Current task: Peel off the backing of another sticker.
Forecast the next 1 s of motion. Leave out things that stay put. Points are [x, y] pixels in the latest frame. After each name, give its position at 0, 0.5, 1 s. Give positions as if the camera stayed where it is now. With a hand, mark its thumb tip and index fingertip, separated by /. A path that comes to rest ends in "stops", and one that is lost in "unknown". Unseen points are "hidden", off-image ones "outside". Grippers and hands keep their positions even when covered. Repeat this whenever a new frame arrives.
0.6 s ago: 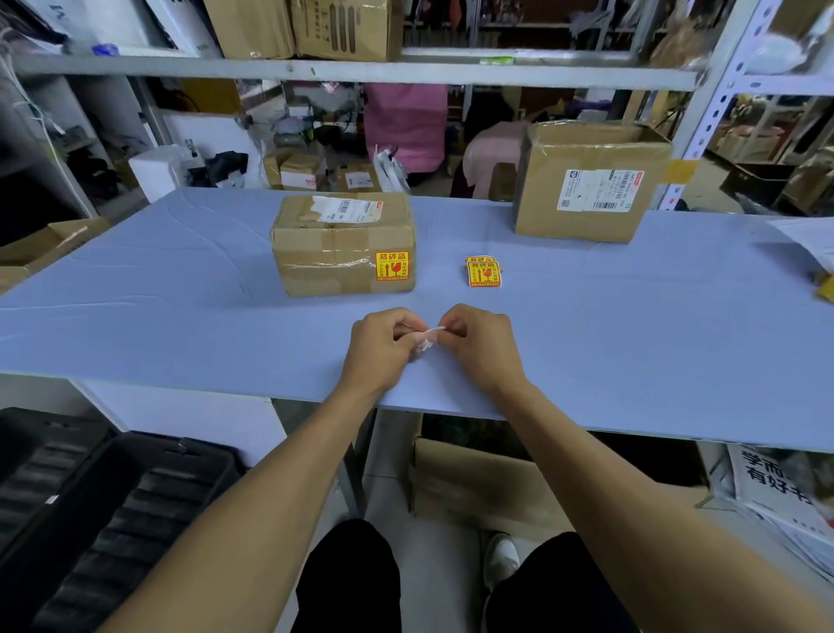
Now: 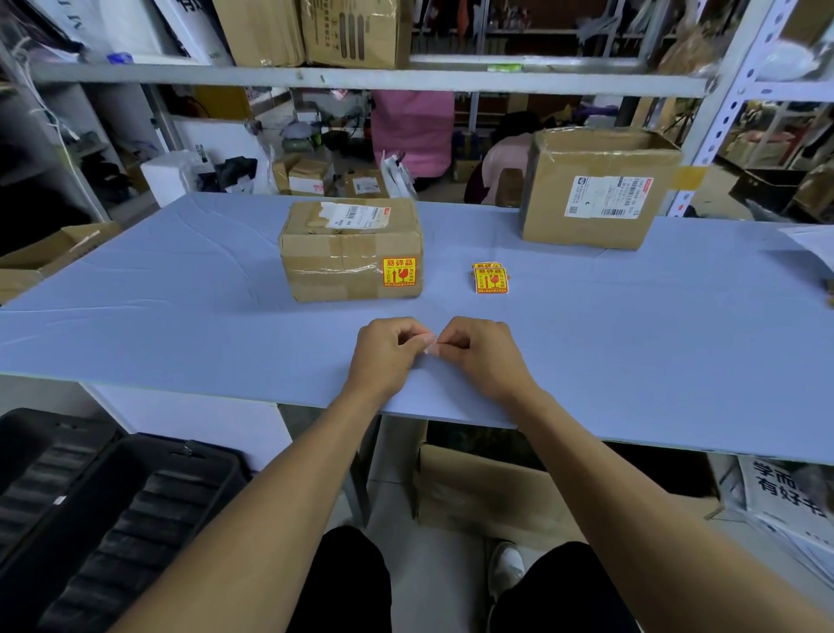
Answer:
small white sticker backing paper: [431, 346] [493, 323] [594, 103]
left hand: [429, 336]/[434, 347] [479, 318]/[482, 321] [579, 89]/[582, 92]
right hand: [433, 342]/[438, 349] [540, 333]/[520, 331] [675, 111]/[664, 127]

